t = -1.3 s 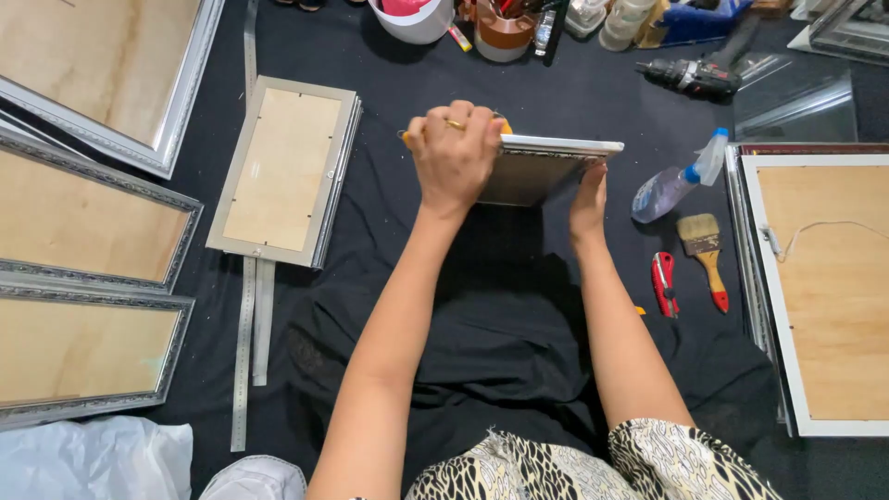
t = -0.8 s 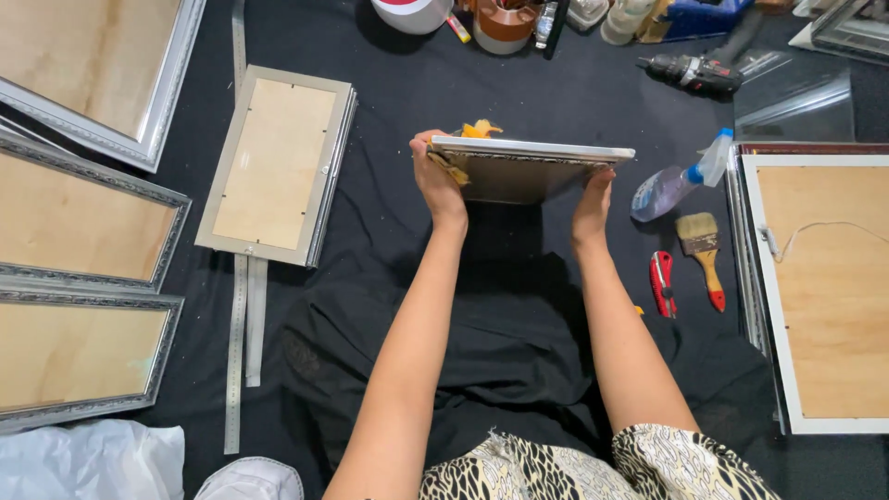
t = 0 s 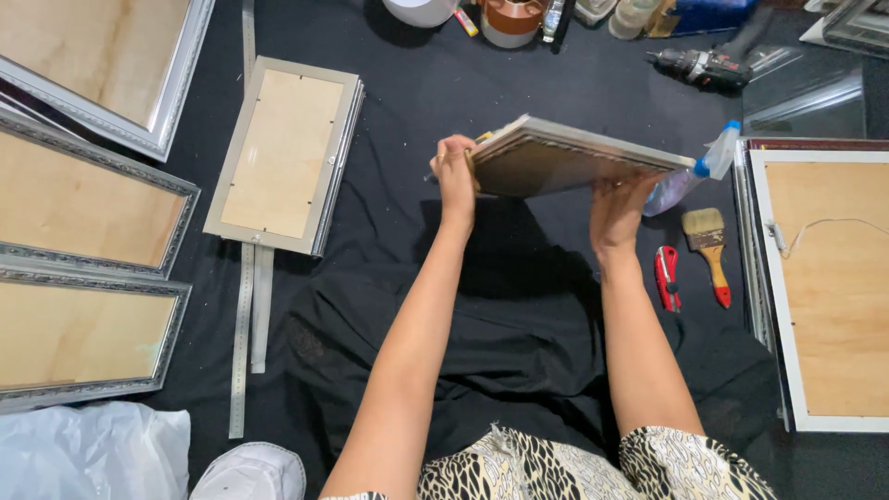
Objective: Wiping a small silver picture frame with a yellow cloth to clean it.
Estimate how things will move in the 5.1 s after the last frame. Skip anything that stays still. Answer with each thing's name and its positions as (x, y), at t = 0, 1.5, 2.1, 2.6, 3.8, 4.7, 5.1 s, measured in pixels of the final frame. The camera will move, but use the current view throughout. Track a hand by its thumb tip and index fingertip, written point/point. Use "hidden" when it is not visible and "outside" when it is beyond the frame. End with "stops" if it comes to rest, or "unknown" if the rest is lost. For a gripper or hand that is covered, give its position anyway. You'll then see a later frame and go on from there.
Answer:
small ornate silver picture frame: (556, 160) (488, 199) (509, 200) (507, 200) (488, 201) (508, 202) (509, 200)
yellow cloth with dark stripes: (475, 153) (508, 177) (476, 172) (418, 165) (544, 182) (429, 167) (415, 167)
left hand: (443, 140)/(470, 150) (568, 184)/(551, 180) (508, 195)/(497, 172) (448, 165)/(431, 165) (569, 203)/(564, 179) (449, 183)/(437, 165) (405, 167)/(404, 159)
right hand: (669, 172)/(645, 138) (627, 199)/(619, 194) (624, 202)/(615, 195) (622, 201)/(612, 195) (620, 209)/(612, 200) stops

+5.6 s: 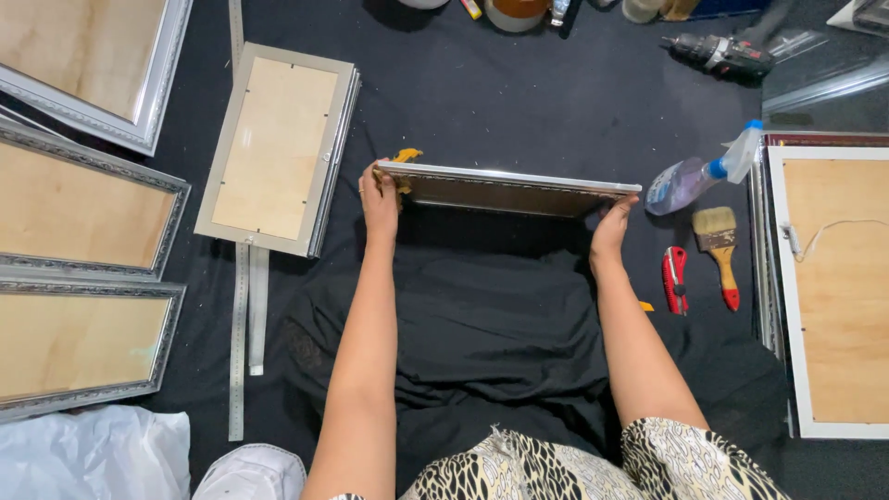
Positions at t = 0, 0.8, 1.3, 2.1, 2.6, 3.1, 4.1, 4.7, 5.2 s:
small ornate silver picture frame: (503, 193) (509, 196) (515, 210) (539, 214) stops
yellow cloth with dark stripes: (401, 167) (395, 185) (408, 200) (420, 160) (539, 212) (510, 204) (516, 166) (524, 212) (543, 207)
left hand: (384, 171)/(383, 160) (415, 184)/(399, 179) (414, 191)/(406, 187) (419, 155)/(406, 159) (542, 234)/(542, 226) (497, 199)/(492, 194) (487, 165)/(486, 164) (538, 227)/(523, 208) (560, 238)/(563, 207)
right hand: (636, 196)/(630, 189) (622, 199)/(620, 191) (626, 206)/(611, 195) (646, 222)/(628, 215) (640, 221)/(622, 214) (632, 216)/(616, 209) stops

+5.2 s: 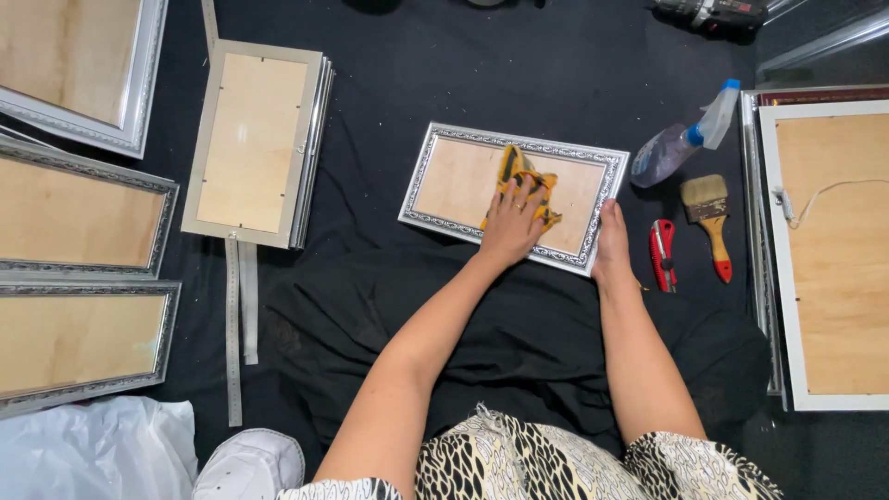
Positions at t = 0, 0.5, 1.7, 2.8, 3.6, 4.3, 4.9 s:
small ornate silver picture frame: (511, 196) (510, 197) (507, 189) (508, 186) (507, 186) (482, 190) (496, 185)
yellow cloth with dark stripes: (522, 190) (416, 194) (464, 166) (481, 145) (500, 139) (422, 157) (564, 192)
left hand: (540, 220)/(543, 189) (442, 203)/(418, 187) (489, 187)/(481, 167) (507, 174)/(497, 148) (529, 157)/(519, 133) (449, 179)/(437, 155) (572, 226)/(575, 197)
right hand: (609, 196)/(593, 193) (609, 200)/(592, 197) (613, 191)/(582, 185) (618, 186)/(580, 182) (616, 187)/(577, 181) (582, 188)/(553, 185) (598, 185)/(572, 182)

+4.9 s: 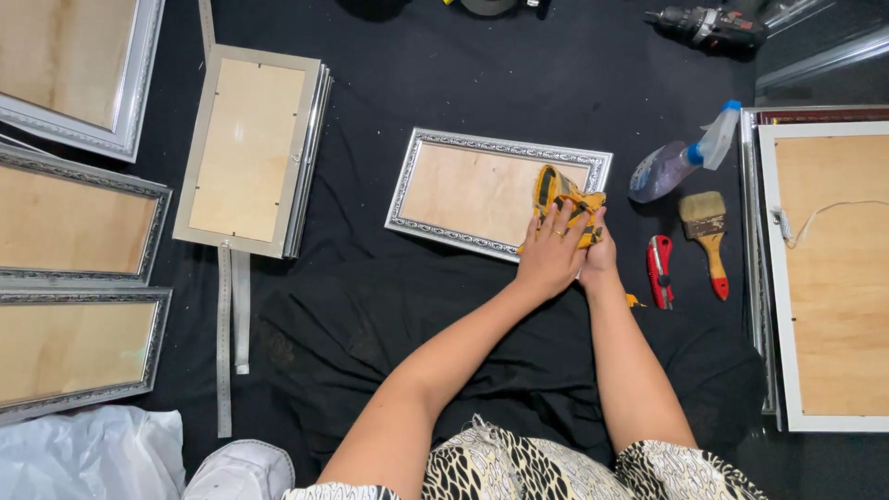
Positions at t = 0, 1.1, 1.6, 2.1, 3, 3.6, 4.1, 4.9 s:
yellow cloth with dark stripes: (565, 204) (561, 227) (425, 187) (561, 194) (542, 178) (429, 142) (440, 142) (437, 139)
left hand: (573, 238)/(576, 209) (579, 270)/(580, 236) (470, 194)/(425, 180) (574, 228)/(569, 197) (565, 219)/(560, 186) (457, 162)/(441, 141) (473, 154)/(453, 138) (458, 160)/(449, 137)
right hand: (600, 199)/(573, 195) (605, 203)/(583, 204) (599, 199)/(575, 197) (596, 200)/(575, 196) (589, 200)/(575, 193) (588, 198)/(571, 193) stops

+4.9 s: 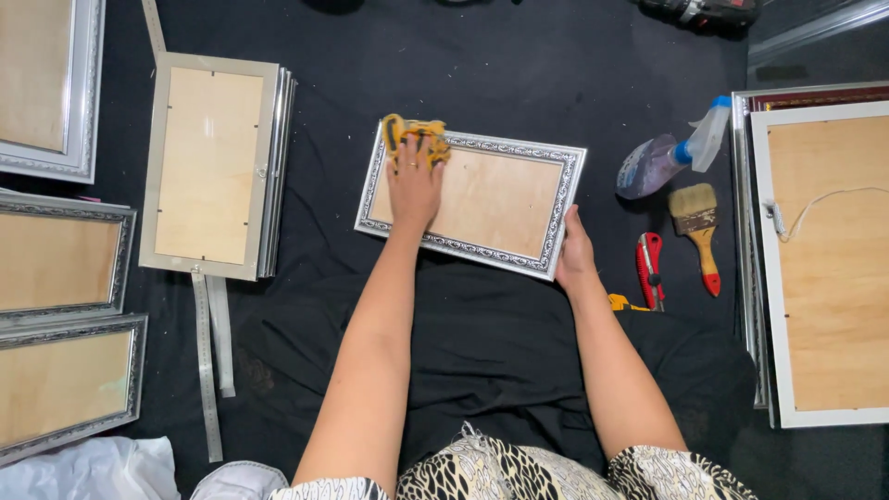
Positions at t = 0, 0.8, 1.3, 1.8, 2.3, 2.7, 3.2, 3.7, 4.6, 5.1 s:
yellow cloth with dark stripes: (415, 142) (537, 178) (383, 172) (493, 200) (426, 193) (392, 198) (513, 227) (394, 196) (530, 225) (488, 177)
left hand: (440, 163)/(428, 138) (549, 225)/(552, 189) (412, 190)/(393, 169) (524, 236)/(510, 202) (458, 215)/(437, 191) (431, 205)/(403, 190) (545, 263)/(529, 227) (434, 201)/(404, 187) (563, 263)/(545, 226) (519, 207)/(507, 178)

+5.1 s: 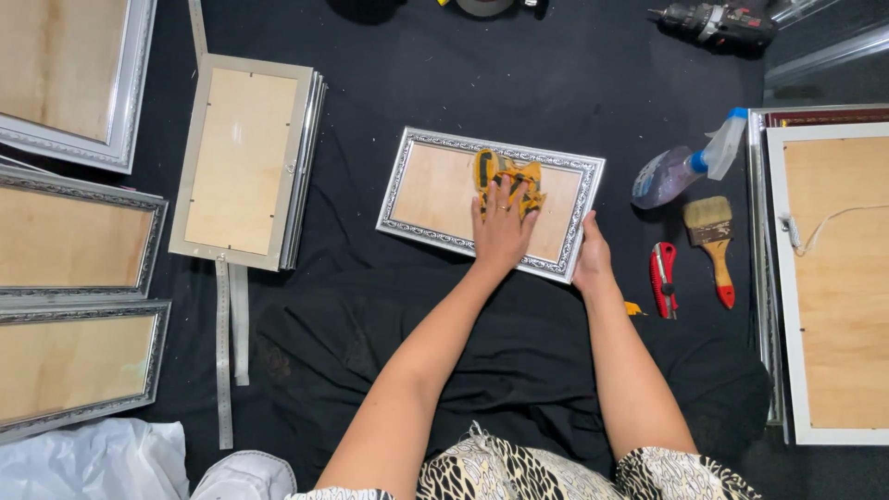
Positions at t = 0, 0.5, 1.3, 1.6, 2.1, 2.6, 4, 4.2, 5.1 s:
yellow cloth with dark stripes: (507, 182) (404, 171) (502, 175) (413, 169) (516, 170) (470, 150) (564, 163) (572, 168) (535, 244)
left hand: (536, 212)/(525, 184) (433, 183)/(415, 167) (525, 210)/(517, 181) (442, 186)/(426, 166) (547, 204)/(533, 175) (494, 184)/(483, 155) (587, 187)/(581, 160) (593, 197)/(592, 168) (543, 293)/(550, 258)
right hand: (588, 209)/(573, 204) (586, 210)/(571, 203) (587, 211)/(569, 206) (588, 210)/(567, 207) (587, 211)/(570, 207) (583, 211)/(566, 206) (603, 204)/(570, 193) (618, 209)/(573, 198) (629, 213)/(565, 199)

